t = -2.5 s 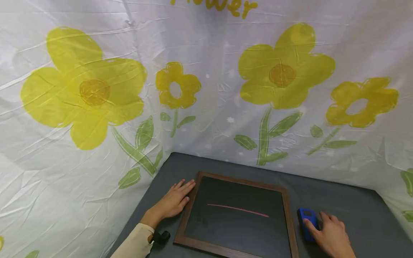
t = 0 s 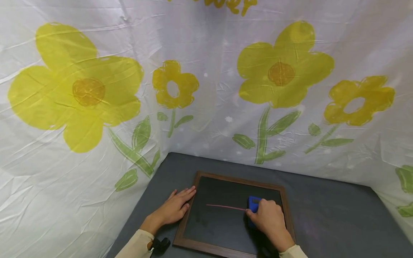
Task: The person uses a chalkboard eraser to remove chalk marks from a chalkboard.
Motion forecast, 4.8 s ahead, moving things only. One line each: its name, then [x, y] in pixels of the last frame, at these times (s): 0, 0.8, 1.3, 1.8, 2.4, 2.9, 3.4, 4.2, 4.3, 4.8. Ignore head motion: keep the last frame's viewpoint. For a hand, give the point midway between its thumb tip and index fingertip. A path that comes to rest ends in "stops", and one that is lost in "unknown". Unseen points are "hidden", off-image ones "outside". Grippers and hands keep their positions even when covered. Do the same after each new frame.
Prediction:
blue chalkboard eraser: [254, 209] [218, 201] [203, 200] [200, 200] [207, 202] [223, 203] [246, 207] [277, 214] stops
right hand: [249, 211] [211, 204] [197, 199] [196, 198] [203, 200] [218, 204] [241, 209] [271, 217] stops

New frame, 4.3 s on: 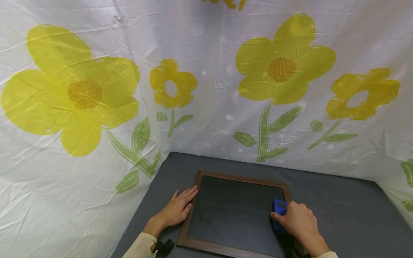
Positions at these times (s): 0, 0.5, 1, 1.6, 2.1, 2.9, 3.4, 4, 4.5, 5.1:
blue chalkboard eraser: [280, 213] [279, 212] [276, 212] [252, 206] [234, 203] [207, 200] [204, 200] [204, 200] [211, 202] [225, 204]
right hand: [275, 215] [274, 215] [270, 213] [247, 207] [228, 204] [202, 200] [199, 200] [200, 200] [206, 202] [221, 203]

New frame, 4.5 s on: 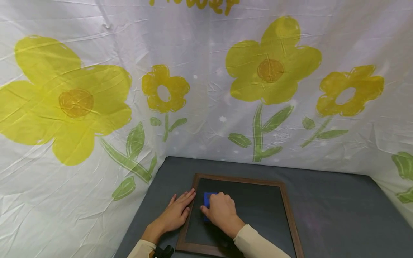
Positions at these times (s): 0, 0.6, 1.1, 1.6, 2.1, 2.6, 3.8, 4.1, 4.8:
blue chalkboard eraser: [208, 204] [223, 206] [239, 206] [255, 208] [268, 210] [277, 211] [267, 210] [254, 208] [230, 206]
right hand: [203, 204] [218, 205] [235, 207] [251, 209] [263, 211] [273, 214] [262, 210] [249, 209] [225, 206]

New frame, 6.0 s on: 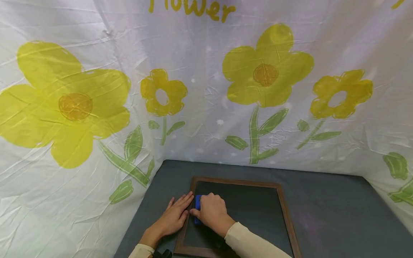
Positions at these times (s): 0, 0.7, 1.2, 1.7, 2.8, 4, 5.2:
blue chalkboard eraser: [199, 207] [201, 207] [211, 208] [226, 209] [259, 211] [273, 213] [242, 209]
right hand: [194, 206] [196, 207] [207, 208] [222, 208] [255, 212] [268, 215] [237, 208]

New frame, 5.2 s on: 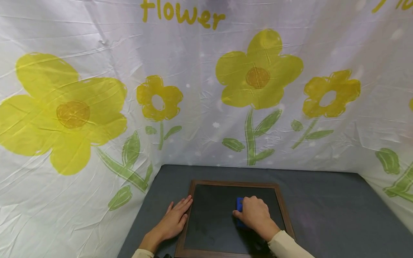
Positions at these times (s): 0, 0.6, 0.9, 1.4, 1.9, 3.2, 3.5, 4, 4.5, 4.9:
blue chalkboard eraser: [241, 210] [225, 209] [216, 209] [203, 210] [201, 211] [219, 211] [228, 211] [243, 211] [257, 211] [266, 212]
right hand: [235, 209] [219, 209] [210, 209] [199, 209] [196, 210] [215, 210] [224, 210] [239, 209] [252, 210] [261, 212]

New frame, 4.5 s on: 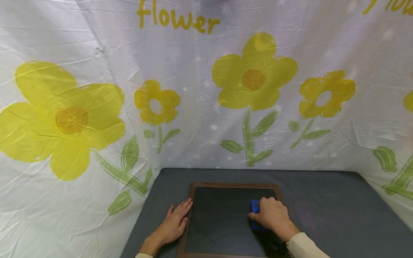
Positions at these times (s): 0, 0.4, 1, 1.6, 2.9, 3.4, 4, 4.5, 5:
blue chalkboard eraser: [256, 213] [265, 213] [272, 214] [271, 213] [240, 212] [224, 211] [209, 212] stops
right hand: [252, 212] [260, 214] [267, 215] [267, 215] [235, 211] [219, 210] [205, 210] stops

